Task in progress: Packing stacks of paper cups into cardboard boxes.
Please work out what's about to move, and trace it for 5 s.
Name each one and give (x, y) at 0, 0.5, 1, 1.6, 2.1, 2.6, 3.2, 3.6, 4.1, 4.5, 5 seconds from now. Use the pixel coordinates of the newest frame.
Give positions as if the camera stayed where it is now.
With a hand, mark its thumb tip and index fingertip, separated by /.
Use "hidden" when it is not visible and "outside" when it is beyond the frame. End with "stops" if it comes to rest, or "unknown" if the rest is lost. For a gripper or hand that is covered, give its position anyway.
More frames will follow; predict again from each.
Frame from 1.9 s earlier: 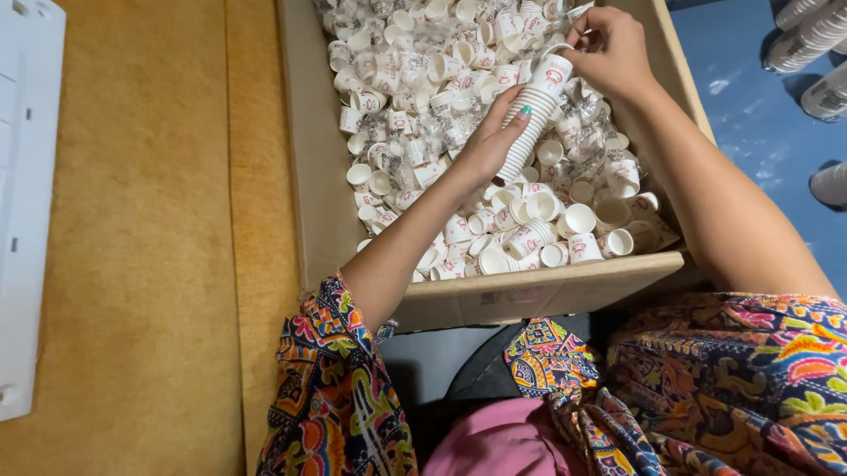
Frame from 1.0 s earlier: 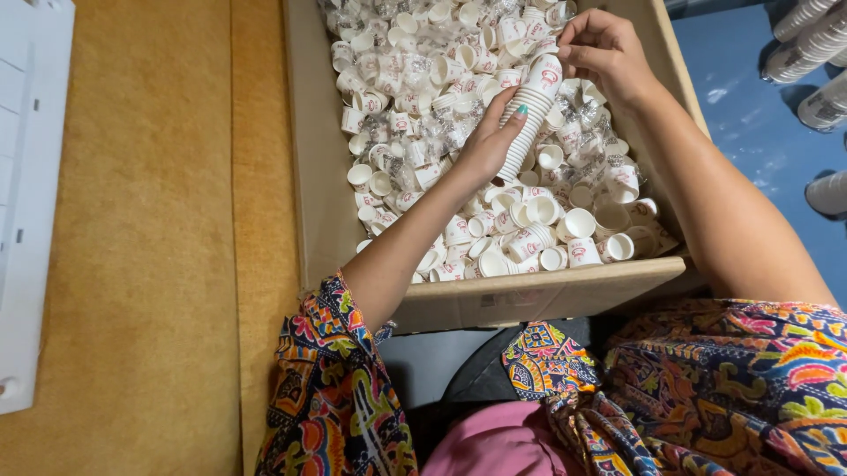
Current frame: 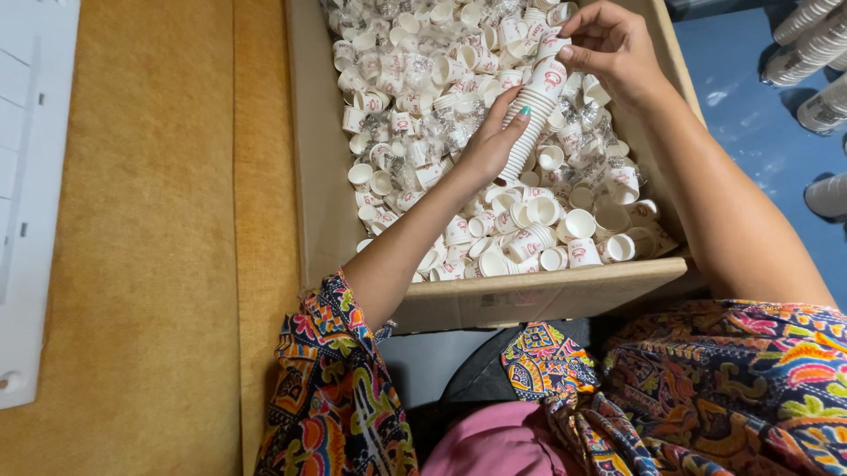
tall stack of white paper cups: (531, 122) (527, 128) (529, 120) (528, 109) (532, 118) (537, 120) (534, 117) (538, 125) (549, 95) (528, 81) (832, 43)
white paper cup with red print: (553, 44) (540, 64) (540, 70) hidden hidden hidden hidden hidden hidden hidden hidden
white paper cup with red print: hidden hidden hidden hidden hidden (563, 107) (576, 67) (597, 13) hidden hidden hidden
left hand: (525, 113)/(523, 87) (535, 110)/(526, 94) (531, 106)/(518, 85) (525, 99)/(515, 76) (525, 112)/(523, 90) (526, 114)/(520, 92) (524, 111)/(516, 89) (529, 118)/(525, 94) (529, 101)/(514, 67) (522, 110)/(493, 68) (561, 153)/(545, 96)
right hand: (561, 53)/(568, 34) (548, 75)/(553, 43) (554, 74)/(554, 49) (550, 193)/(550, 175) (547, 145)/(551, 127) (553, 100)/(559, 91) (565, 91)/(563, 54) (589, 21)/(581, 32) (543, 82)/(557, 17) (534, 153)/(516, 85) (663, 141)/(705, 69)

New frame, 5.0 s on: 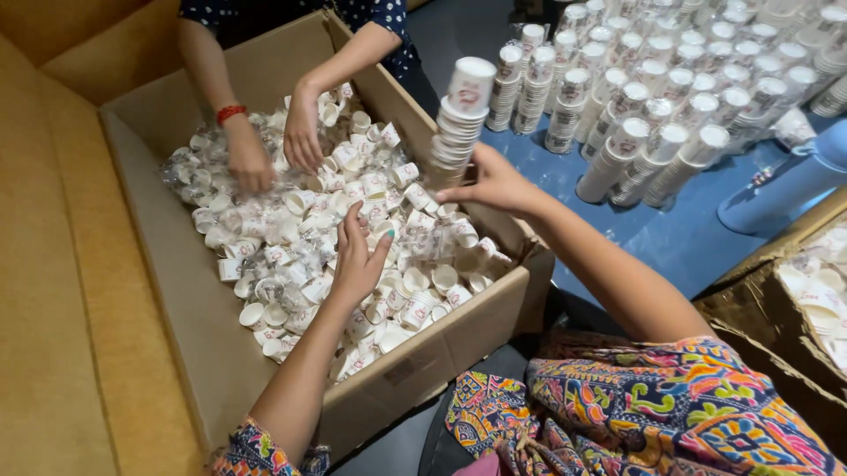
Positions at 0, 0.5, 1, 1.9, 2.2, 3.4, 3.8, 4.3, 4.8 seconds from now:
tall stack of white paper cups: (458, 126) (610, 211) (609, 197) (610, 190) stops
clear plastic sleeve: hidden hidden (446, 236) (431, 177) (449, 192) (571, 290) (659, 177) (627, 147) (608, 149)
left hand: (387, 234)/(355, 200) (438, 269)/(444, 233) (440, 255)/(438, 249) (443, 198)/(430, 186) (456, 209)/(443, 193) (579, 218)/(569, 225) (595, 194)/(586, 187) (590, 157)/(586, 164) (571, 156)/(570, 167)
right hand: (439, 200)/(436, 149) (574, 251)/(593, 224) (567, 235)/(593, 206) (590, 219)/(628, 197) (536, 215)/(540, 199) (656, 208)/(657, 209) (637, 178)/(624, 174) (637, 150)/(639, 145) (620, 151)/(621, 146)

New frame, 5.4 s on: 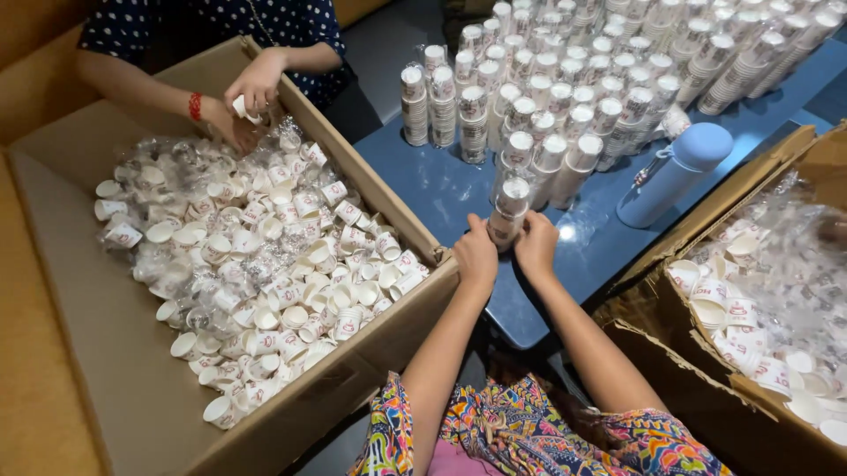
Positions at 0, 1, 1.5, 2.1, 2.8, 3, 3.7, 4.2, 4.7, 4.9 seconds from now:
tall stack of white paper cups: (508, 214) (477, 223) (503, 293) (515, 278) (515, 261) (521, 250) (520, 247) (509, 223) (563, 221) (570, 215)
clear plastic sleeve: (510, 206) (471, 222) (502, 297) (516, 282) (515, 260) (521, 247) (520, 247) (509, 224) (563, 222) (570, 215)
left hand: (486, 220)/(478, 226) (494, 229)/(490, 225) (488, 218)/(488, 220) (500, 216)/(513, 219) (527, 231)/(515, 225) (530, 235)/(521, 223) (523, 256)/(520, 230) (515, 230)/(481, 205) (525, 241)/(520, 231) (518, 235)/(509, 221)
right hand: (521, 226)/(520, 219) (525, 217)/(516, 220) (509, 217)/(497, 220) (549, 195)/(539, 198) (527, 210)/(520, 215) (531, 217)/(533, 222) (526, 230)/(532, 235) (543, 231)/(539, 214) (549, 224)/(562, 207) (543, 220)/(583, 199)

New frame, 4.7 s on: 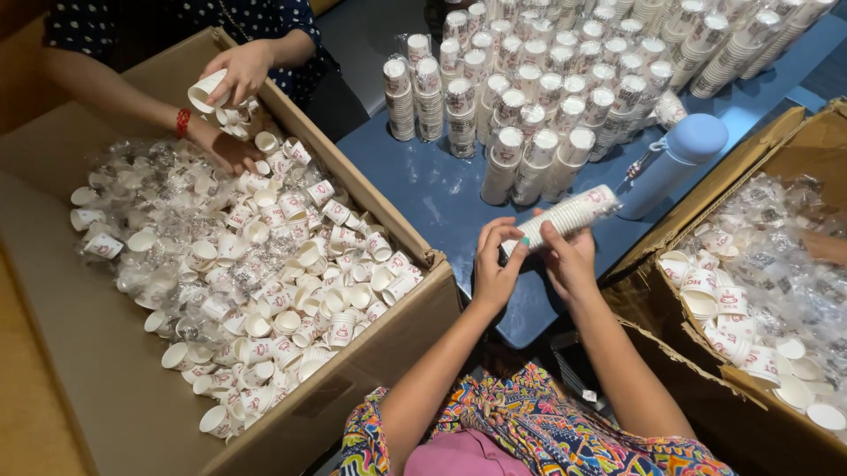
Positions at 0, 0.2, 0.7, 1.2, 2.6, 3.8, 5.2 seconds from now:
tall stack of white paper cups: (561, 221) (569, 213) (546, 196) stops
clear plastic sleeve: (561, 221) (569, 213) (546, 196) stops
stack of white paper cups: hidden hidden hidden hidden (295, 309) (238, 257) (290, 249)
left hand: (524, 245)/(519, 234) (517, 239)/(507, 225) (396, 289)/(392, 279) (284, 363)/(269, 355) (285, 314)/(282, 294) (237, 265)/(228, 248) (291, 254)/(285, 239)
right hand: (548, 226)/(560, 208) (541, 222)/(581, 199) (532, 221)/(590, 207) (322, 305)/(294, 287) (314, 235)/(316, 225) (265, 261)/(251, 234) (284, 301)/(275, 288)

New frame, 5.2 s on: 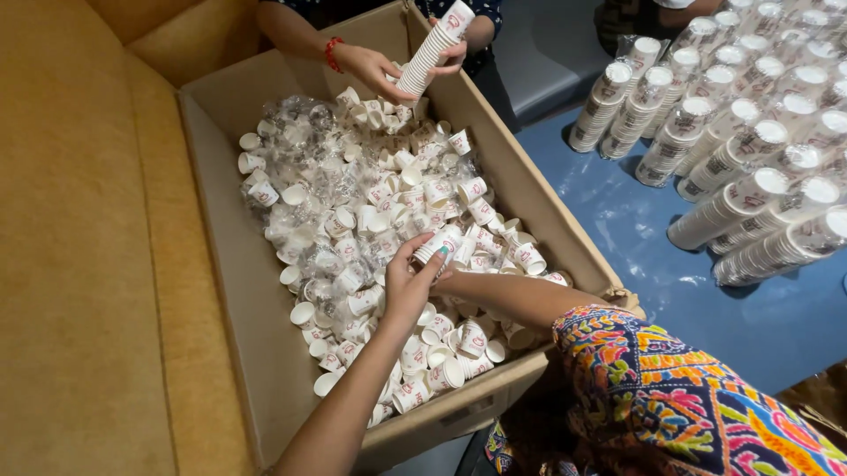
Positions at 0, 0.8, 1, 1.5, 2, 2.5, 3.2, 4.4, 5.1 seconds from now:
stack of white paper cups: (438, 247) (407, 235) (410, 234) (417, 239) (418, 229) (417, 233) (424, 241) (426, 245) (410, 249)
white paper cup with red print: hidden (445, 200) (466, 193) (429, 222) hidden hidden hidden hidden hidden
left hand: (440, 253)/(434, 235) (406, 237)/(399, 221) (410, 235)/(403, 219) (421, 235)/(414, 221) (418, 228)/(412, 216) (414, 232)/(409, 221) (424, 239)/(419, 227) (407, 237)/(426, 239) (403, 238)/(411, 240)
right hand: (399, 291)/(391, 275) (439, 219)/(442, 211) (460, 205)/(458, 182) (433, 232)/(422, 214) (452, 284)/(427, 269) (475, 224)/(458, 198) (460, 236)/(425, 215) (448, 221)/(458, 214) (445, 275)/(442, 255)

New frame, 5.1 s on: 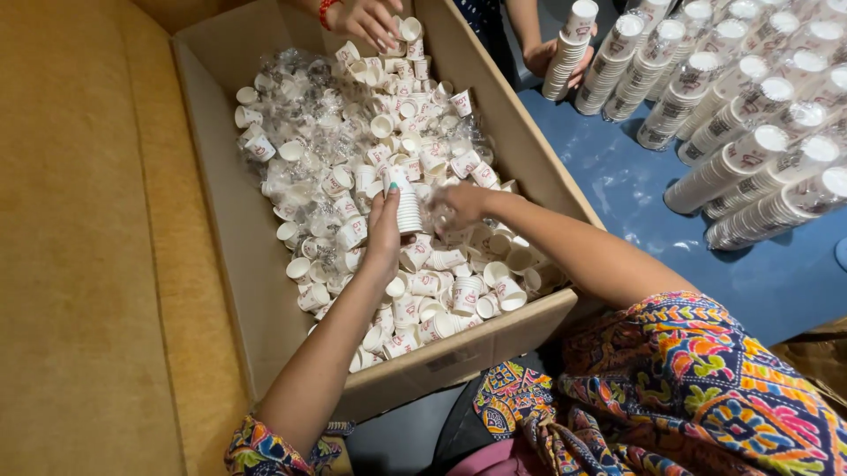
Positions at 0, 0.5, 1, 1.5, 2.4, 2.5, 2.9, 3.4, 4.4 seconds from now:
white paper cup with red print: hidden (440, 180) (441, 131) (406, 178) hidden hidden hidden hidden hidden
white paper cup with red lettering: hidden hidden hidden hidden (402, 134) (399, 138) (399, 164) hidden hidden
left hand: (395, 190)/(404, 192) (398, 189)/(411, 189) (409, 185)/(420, 179) (408, 192)/(415, 186) (391, 180)/(404, 178) (398, 183)/(409, 182) (399, 181)/(393, 176) (398, 177)/(398, 167) (415, 186)/(406, 166)
right hand: (439, 230)/(437, 210) (436, 196)/(432, 179) (435, 138)/(443, 120) (417, 176)/(406, 171) (437, 159)/(408, 145) (445, 164)/(409, 154) (446, 165)/(427, 169) (458, 250)/(443, 236) (430, 133)/(421, 134)

